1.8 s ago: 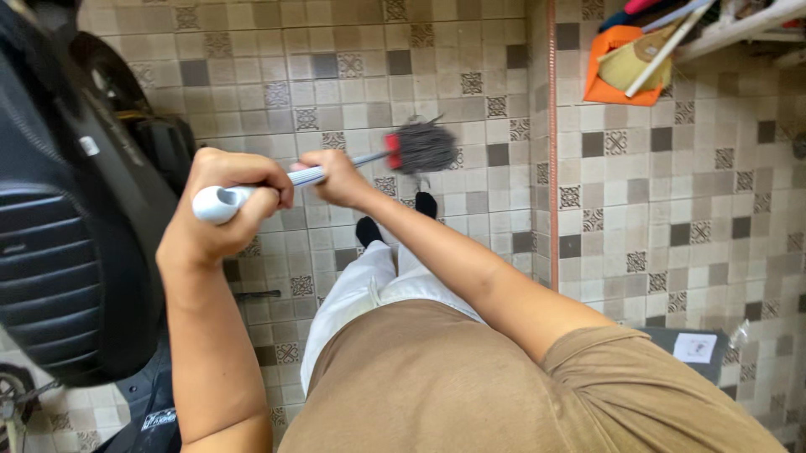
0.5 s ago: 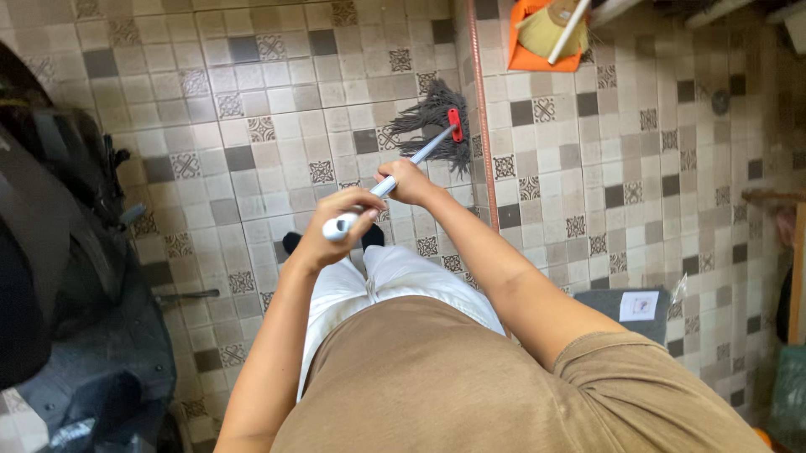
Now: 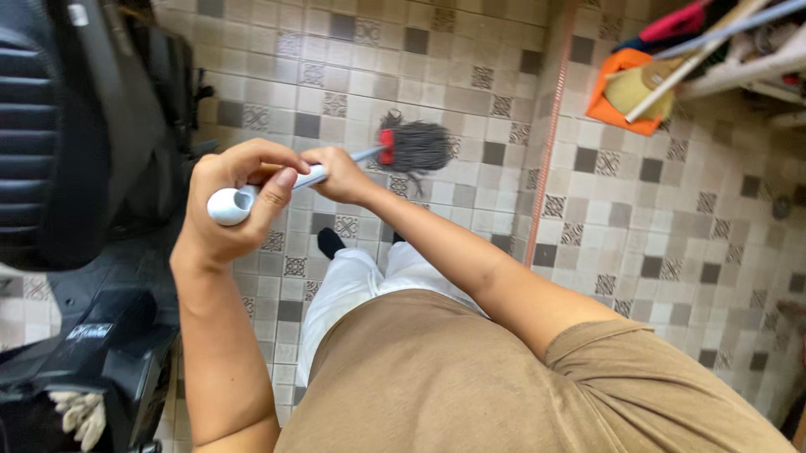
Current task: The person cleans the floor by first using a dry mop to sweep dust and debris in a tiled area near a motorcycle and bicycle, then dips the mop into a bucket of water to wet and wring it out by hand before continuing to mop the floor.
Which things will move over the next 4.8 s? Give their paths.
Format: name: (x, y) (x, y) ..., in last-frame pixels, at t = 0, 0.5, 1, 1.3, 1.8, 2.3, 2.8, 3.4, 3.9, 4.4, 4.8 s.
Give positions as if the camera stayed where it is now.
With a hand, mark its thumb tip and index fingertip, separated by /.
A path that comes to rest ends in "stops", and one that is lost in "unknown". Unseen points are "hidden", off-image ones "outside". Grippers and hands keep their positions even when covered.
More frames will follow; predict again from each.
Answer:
grey string mop with red clamp and pale handle: (363, 155) (254, 143) (415, 159) (485, 185) (413, 181) (267, 174) (409, 203) (448, 249) (288, 263) (363, 266) (489, 282)
left hand: (296, 174)/(302, 168) (329, 184)/(345, 174) (377, 190)/(389, 189) (433, 203)/(447, 202) (332, 203)/(344, 202) (333, 210)/(342, 205) (365, 238)/(373, 237) (376, 284)/(385, 284) (283, 335)/(293, 332) (358, 369)/(362, 361) (452, 345)/(452, 340)
right hand: (306, 177)/(309, 173) (274, 178)/(265, 169) (371, 180)/(368, 170) (433, 191)/(436, 186) (363, 187)/(363, 186) (268, 190)/(271, 189) (347, 207)/(351, 196) (400, 229)/(406, 235) (266, 263)/(264, 261) (323, 268)/(324, 268) (432, 265)/(440, 265)

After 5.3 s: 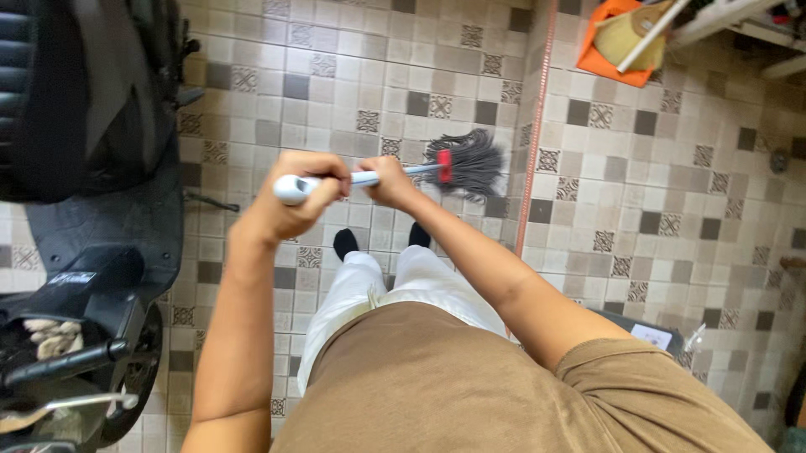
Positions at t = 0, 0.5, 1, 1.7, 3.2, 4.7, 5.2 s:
grey string mop with red clamp and pale handle: (411, 170) (251, 161) (369, 186) (377, 207) (475, 296) (428, 308) (404, 298)
left hand: (335, 187)/(346, 192) (298, 197)/(308, 198) (302, 215)/(316, 215) (277, 216)/(291, 221) (426, 361)/(436, 362) (376, 392)/(387, 393) (332, 371)/(343, 369)
right hand: (363, 183)/(359, 177) (266, 181)/(260, 178) (324, 203)/(325, 192) (327, 197)/(331, 199) (428, 275)/(440, 281) (384, 288)/(394, 289) (359, 278)/(366, 278)

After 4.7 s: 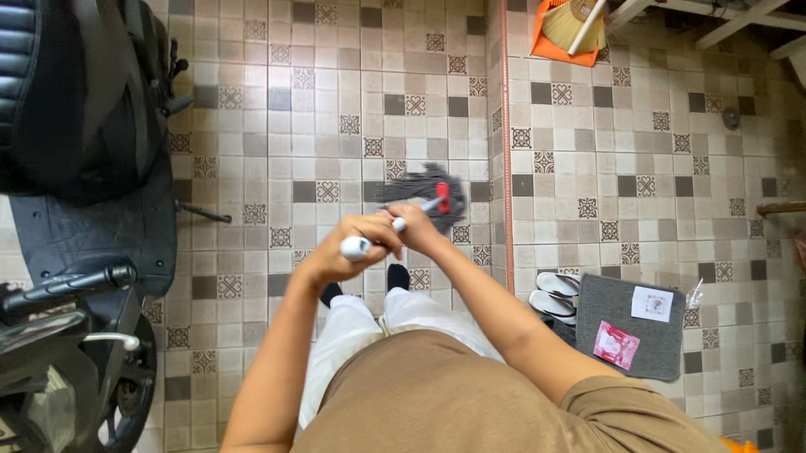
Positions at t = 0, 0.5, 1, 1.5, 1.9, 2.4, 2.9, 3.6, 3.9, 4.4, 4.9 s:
grey string mop with red clamp and pale handle: (426, 208) (401, 208) (257, 220) (376, 218) (464, 231) (319, 264) (226, 290) (446, 272) (392, 278) (220, 317) (354, 305)
left hand: (384, 255)/(394, 255) (339, 245)/(350, 245) (326, 244)/(334, 242) (361, 281)/(373, 278) (421, 275)/(431, 270) (248, 330)/(262, 323) (281, 360)/(287, 355) (387, 332)/(398, 331) (314, 332)/(324, 329) (291, 365)/(296, 363) (302, 384)/(314, 385)
right hand: (382, 219)/(391, 222) (356, 218)/(363, 220) (270, 248)/(267, 241) (330, 248)/(328, 240) (415, 239)/(425, 241) (279, 277)/(288, 274) (233, 289)/(245, 289) (401, 275)/(410, 279) (343, 276)/(350, 276) (249, 316)/(246, 309) (315, 306)/(319, 300)

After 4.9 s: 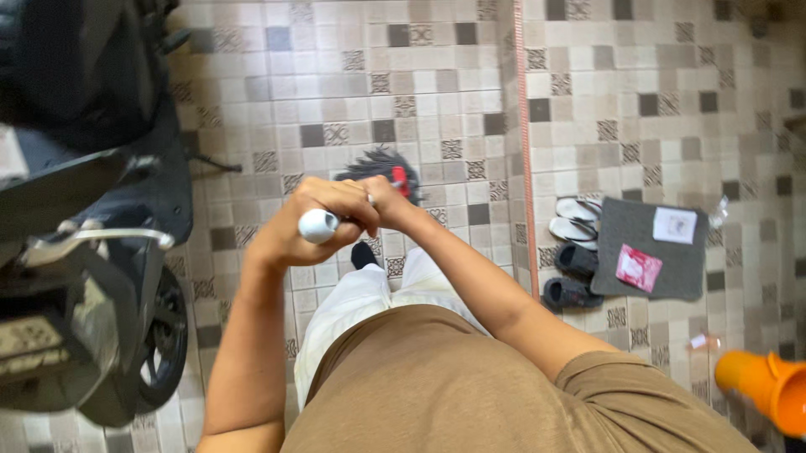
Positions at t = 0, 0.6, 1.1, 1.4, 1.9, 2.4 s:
grey string mop with red clamp and pale handle: (390, 185) (443, 194) (286, 230) (318, 259) (512, 266) (425, 284)
left hand: (355, 232)/(367, 231) (368, 220)/(379, 219) (331, 273)/(338, 270) (390, 308)/(399, 303) (488, 343)/(495, 342) (369, 371)/(380, 367)
right hand: (346, 208)/(349, 204) (391, 196)/(396, 200) (289, 259)/(280, 253) (322, 267)/(319, 267) (451, 266)/(460, 268) (375, 280)/(385, 283)

